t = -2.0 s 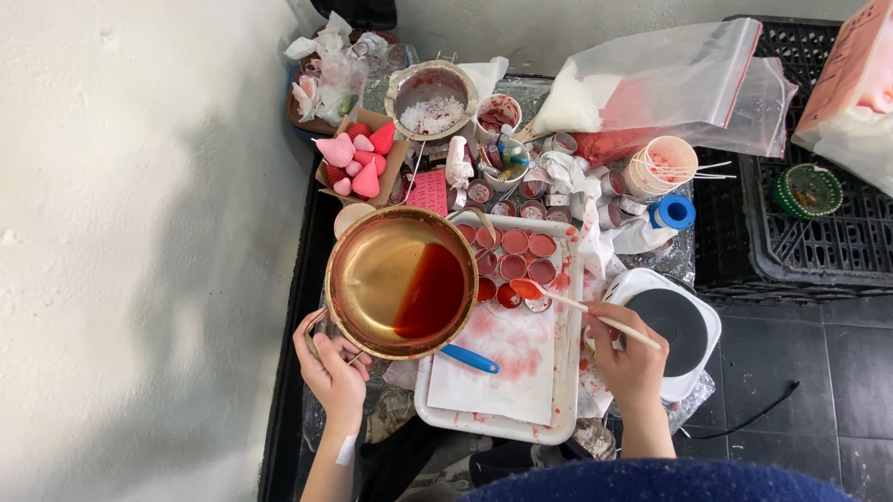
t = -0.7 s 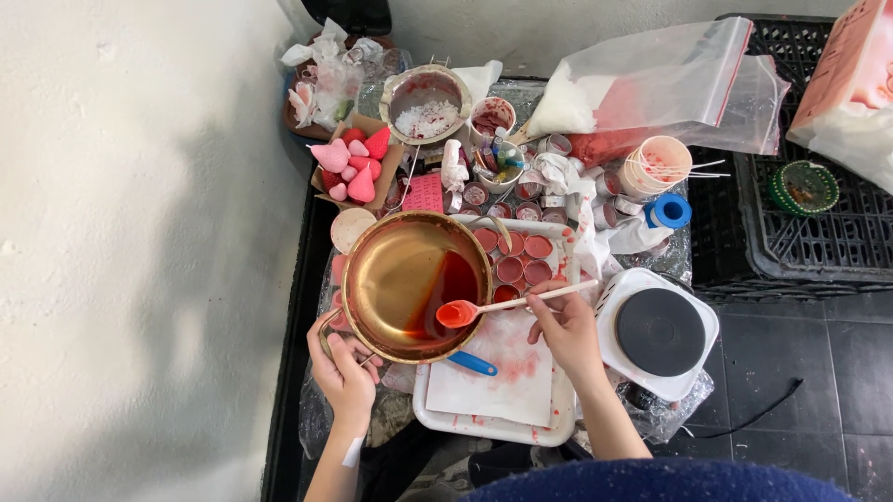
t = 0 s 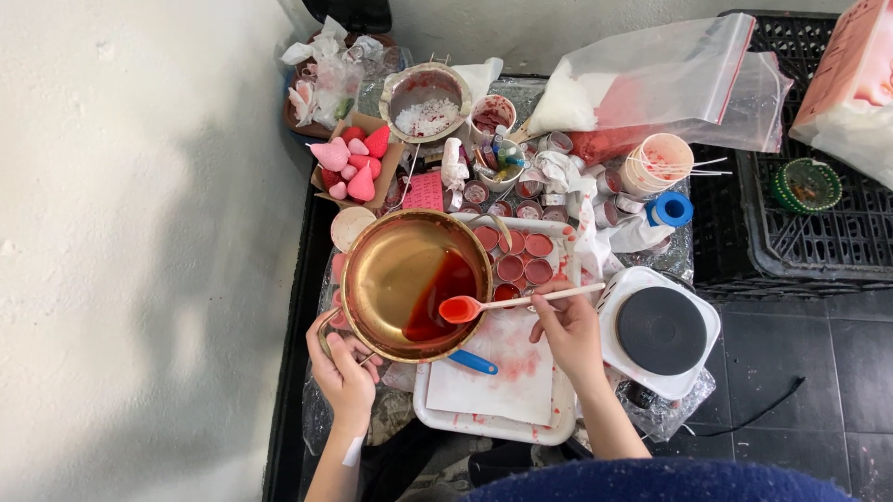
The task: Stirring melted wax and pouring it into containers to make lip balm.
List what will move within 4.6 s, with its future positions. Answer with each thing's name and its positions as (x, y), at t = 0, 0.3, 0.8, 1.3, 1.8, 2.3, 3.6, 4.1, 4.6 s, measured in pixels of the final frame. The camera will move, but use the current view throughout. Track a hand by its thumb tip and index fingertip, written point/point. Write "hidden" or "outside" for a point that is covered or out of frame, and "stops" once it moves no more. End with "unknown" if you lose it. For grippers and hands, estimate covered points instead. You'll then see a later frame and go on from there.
gold metal pot: (416, 286) (411, 286) (408, 284) (408, 285) (436, 277) (464, 270) (466, 268) (479, 268) (469, 264)
long-handled spoon: (520, 300) (557, 300) (597, 306) (598, 306) (551, 293) (558, 302) (571, 259) (567, 270) (616, 270)
left hand: (334, 333)/(339, 312) (329, 333)/(335, 312) (326, 333)/(333, 311) (326, 333)/(334, 313) (351, 320)/(353, 296) (376, 304)/(383, 282) (376, 300)/(385, 279) (389, 298)/(398, 277) (383, 301)/(388, 280)
right hand: (535, 300)/(537, 293) (572, 302)/(575, 296) (605, 311)/(610, 303) (600, 312)/(608, 305) (571, 300)/(566, 293) (592, 302)/(579, 300) (601, 255)/(602, 246) (595, 257)/(590, 253) (642, 263)/(638, 256)

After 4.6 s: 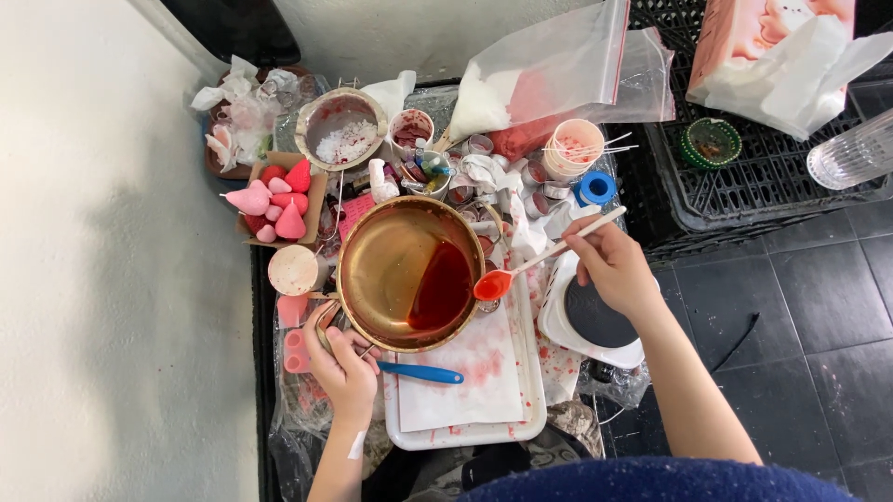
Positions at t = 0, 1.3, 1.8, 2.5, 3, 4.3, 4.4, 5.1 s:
gold metal pot: (412, 273) (424, 270) (416, 271) (417, 270) (422, 270) (407, 268) (402, 269) (338, 287)
long-handled spoon: (550, 251) (508, 259) (550, 252) (560, 265) (507, 247) (557, 259) stops
left hand: (332, 327)/(335, 306) (343, 323)/(347, 300) (339, 323)/(339, 300) (342, 323)/(344, 302) (345, 323)/(347, 299) (331, 324)/(331, 301) (326, 325)/(327, 303) (251, 359)/(256, 334)
right hand: (571, 240)/(567, 234) (525, 246)/(523, 244) (572, 240)/(566, 235) (577, 262)/(573, 260) (525, 242)/(525, 237) (578, 251)/(572, 250) (576, 256)/(568, 253) (577, 251)/(575, 247)

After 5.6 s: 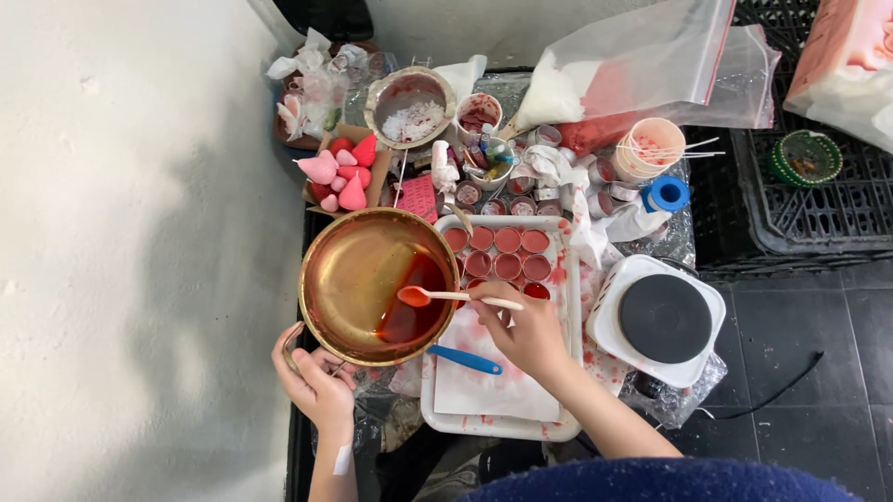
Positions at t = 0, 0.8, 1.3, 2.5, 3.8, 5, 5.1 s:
gold metal pot: (378, 286) (362, 286) (358, 285) (392, 281) (386, 284) (412, 282) (411, 282)
long-handled spoon: (459, 297) (513, 279) (515, 293) (498, 279) (551, 267) (584, 282) (583, 289)
left hand: (297, 348)/(302, 324) (287, 352)/(289, 329) (284, 351)/(284, 329) (315, 340)/(317, 317) (309, 344)/(311, 321) (332, 335)/(338, 311) (330, 335)/(335, 310)
right hand: (482, 305)/(479, 297) (541, 275)/(541, 265) (532, 300)/(533, 290) (525, 272)/(525, 265) (586, 266)/(589, 259) (611, 282)/(612, 276) (609, 291)/(611, 284)

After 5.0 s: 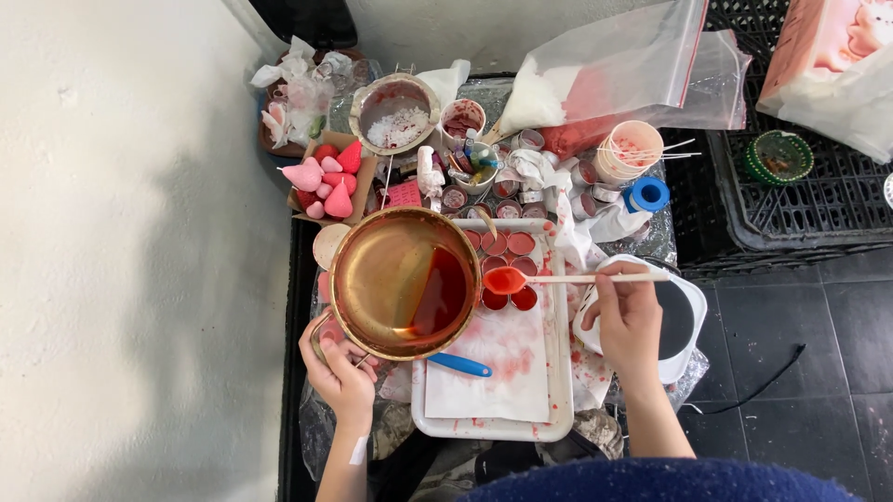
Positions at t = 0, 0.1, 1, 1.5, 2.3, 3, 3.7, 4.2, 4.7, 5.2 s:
gold metal pot: (405, 283) (403, 283) (409, 278) (433, 271) (415, 268) (396, 273) (375, 279) (389, 279) (409, 275) (564, 278)
long-handled spoon: (575, 279) (574, 286) (546, 286) (513, 291) (617, 293) (609, 297) (623, 291) (633, 300) (655, 296) (717, 321)
left hand: (325, 339)/(330, 314) (323, 339)/(328, 314) (332, 330)/(336, 309) (351, 318)/(355, 297) (335, 319)/(340, 298) (316, 329)/(323, 307) (290, 337)/(301, 316) (298, 333)/(314, 311) (318, 324)/(334, 304) (470, 282)/(478, 264)
right hand: (601, 278)/(602, 272) (600, 287)/(601, 281) (574, 292)/(578, 286) (538, 284)/(540, 277) (642, 296)/(644, 291) (629, 304)/(634, 298) (650, 291)/(654, 289) (672, 299)/(671, 299) (709, 304)/(695, 299) (781, 342)/(779, 334)

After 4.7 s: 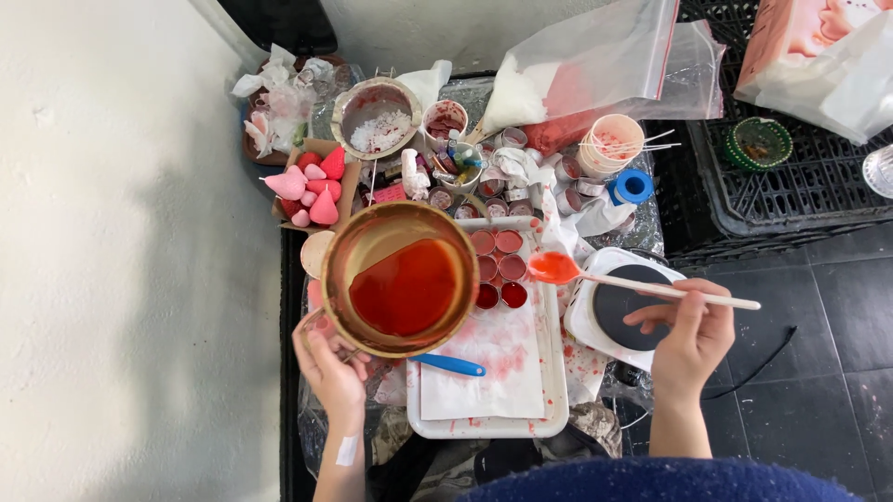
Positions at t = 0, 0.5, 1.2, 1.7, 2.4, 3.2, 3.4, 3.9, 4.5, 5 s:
gold metal pot: (399, 279) (553, 273) (669, 306) (667, 297) stops
long-handled spoon: (642, 286) (713, 308) (781, 315) (771, 308) (765, 308) (730, 291) stops
small round balm tin: hidden hidden (477, 207) (477, 207) (477, 207) (449, 190) (442, 237) (433, 314) stops
left hand: (309, 332)/(324, 311) (459, 282)/(466, 264) (589, 283)/(588, 265) (576, 298)/(568, 270) (459, 238)/(458, 221) (452, 206)/(445, 186) (435, 244)/(434, 234) (437, 331)/(433, 316) (430, 328)/(429, 312) (422, 215)/(424, 204)
right hand: (693, 290)/(679, 286) (764, 324)/(762, 316) (825, 335)/(819, 333) (804, 328)/(859, 324) (731, 293)/(727, 264) (524, 197)/(509, 187) (516, 206)/(509, 209) (520, 169)/(517, 163) (529, 193)/(523, 178) (509, 205)/(510, 196)

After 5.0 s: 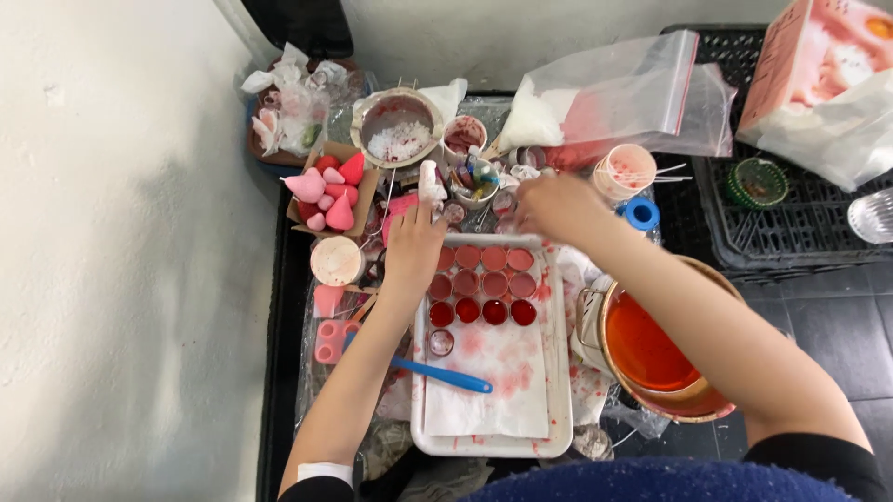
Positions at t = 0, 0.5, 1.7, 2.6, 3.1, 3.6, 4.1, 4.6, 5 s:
small round balm tin: (522, 223) (481, 336) hidden hidden (484, 334) stops
small round balm tin: hidden hidden (503, 356) (503, 338) (511, 339) stops
small round balm tin: (509, 225) (509, 225) hidden hidden hidden (511, 224) (533, 326) (528, 345) (528, 347)
left hand: (435, 235)/(439, 223) (435, 226)/(440, 215) (487, 351)/(490, 340) (486, 353)/(489, 336) (472, 330)/(473, 310) (508, 240)/(506, 211) (525, 343)/(528, 333) (507, 357)/(514, 349) (449, 359)/(450, 338)
right hand: (527, 232)/(528, 223) (489, 332)/(497, 321) (518, 216)/(516, 206) (520, 202)/(519, 197) (512, 197)/(507, 193) (517, 214)/(518, 198) (526, 255)/(528, 236) (591, 339)/(589, 312) (551, 387)/(531, 370)

